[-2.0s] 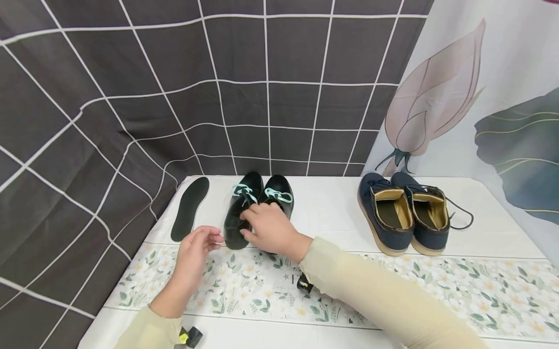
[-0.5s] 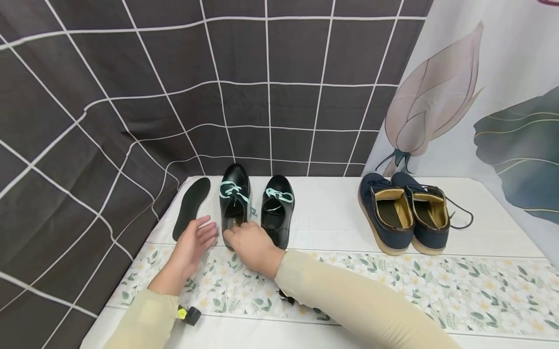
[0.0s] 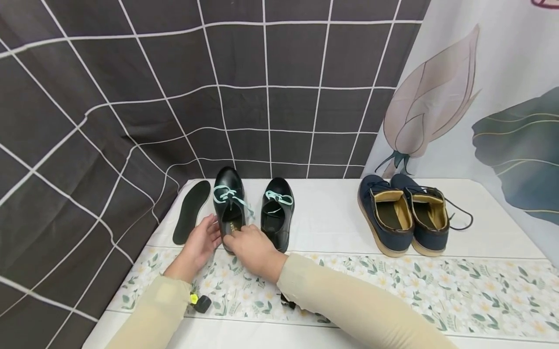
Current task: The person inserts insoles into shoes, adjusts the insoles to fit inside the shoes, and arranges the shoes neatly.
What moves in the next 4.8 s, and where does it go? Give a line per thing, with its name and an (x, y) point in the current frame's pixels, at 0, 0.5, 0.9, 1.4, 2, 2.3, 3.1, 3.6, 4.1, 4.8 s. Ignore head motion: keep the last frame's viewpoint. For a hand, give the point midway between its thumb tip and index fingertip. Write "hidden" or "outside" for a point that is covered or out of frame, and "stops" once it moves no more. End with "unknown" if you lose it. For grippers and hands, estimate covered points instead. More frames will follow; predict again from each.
black leather shoe with mint laces: (230, 206) (226, 205) (233, 201) (265, 202) (305, 208) (321, 218) (322, 231) stops
left hand: (217, 215) (212, 216) (215, 213) (244, 214) (289, 218) (306, 226) (315, 234) stops
right hand: (236, 249) (235, 250) (246, 251) (284, 259) (319, 263) (331, 267) (328, 270) (324, 243) (327, 229) (332, 218)

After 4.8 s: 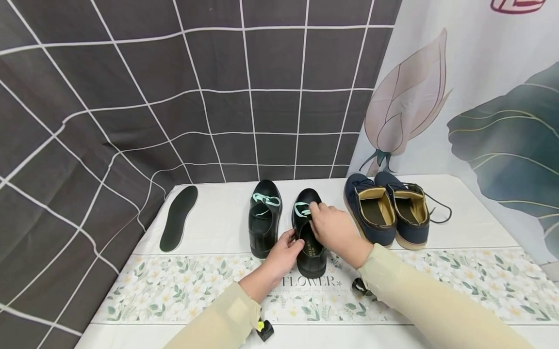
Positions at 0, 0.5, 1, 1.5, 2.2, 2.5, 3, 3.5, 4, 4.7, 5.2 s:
black insole with green edge: (178, 218) (178, 218) (178, 218) (178, 218) (178, 218) (178, 218) (178, 218) (184, 208) (187, 216) (193, 220) (193, 226)
left hand: (303, 235) (303, 235) (302, 235) (299, 254) (218, 219) (195, 207) (184, 205) (184, 209) (187, 219) (193, 217) (196, 218)

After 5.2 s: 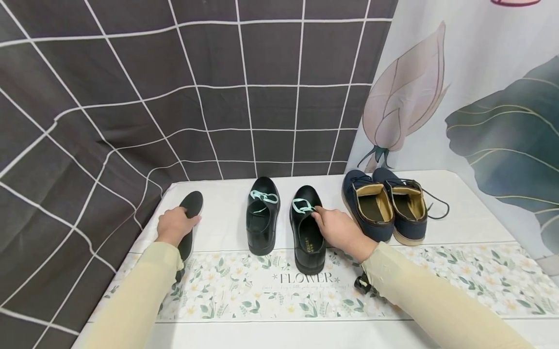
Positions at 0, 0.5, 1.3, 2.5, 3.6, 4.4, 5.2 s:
black leather shoe with mint laces: (307, 229) (307, 229) (307, 229) (308, 229) (306, 214) stops
black insole with green edge: (188, 225) (188, 227) (190, 243) (225, 264) (299, 276) (314, 268) (320, 255)
left hand: (193, 216) (191, 223) (193, 226) (233, 233) (307, 251) (314, 250) (319, 237)

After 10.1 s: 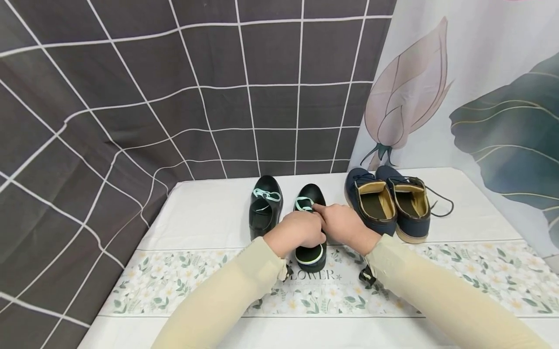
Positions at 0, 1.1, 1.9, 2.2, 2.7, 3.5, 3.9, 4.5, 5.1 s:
black leather shoe with mint laces: (309, 209) (309, 216) (309, 213) (310, 213) (309, 219) (310, 221) stops
black insole with green edge: (309, 252) hidden hidden hidden hidden hidden (308, 234) stops
left hand: (324, 230) (326, 239) (322, 233) (325, 235) (319, 246) (330, 249) (307, 227) (297, 228) (298, 231)
right hand: (317, 211) (316, 211) (317, 211) (317, 211) (317, 211) (317, 210) (317, 210) (310, 245) (311, 266)

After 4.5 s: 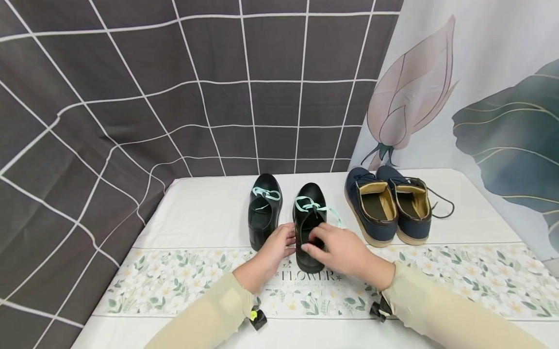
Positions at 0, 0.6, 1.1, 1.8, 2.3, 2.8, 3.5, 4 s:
black leather shoe with mint laces: (310, 225) (309, 225) (307, 215) (263, 181) (210, 171) (211, 188) (229, 203) (235, 204)
black insole with green edge: (308, 231) (311, 235) (310, 230) (270, 199) (222, 191) (217, 203) hidden hidden
left hand: (297, 228) (299, 231) (298, 223) (248, 194) (196, 188) (194, 198) (219, 212) (224, 213)
right hand: (310, 246) (311, 267) (311, 260) (273, 234) (229, 225) (220, 233) (230, 235) (234, 228)

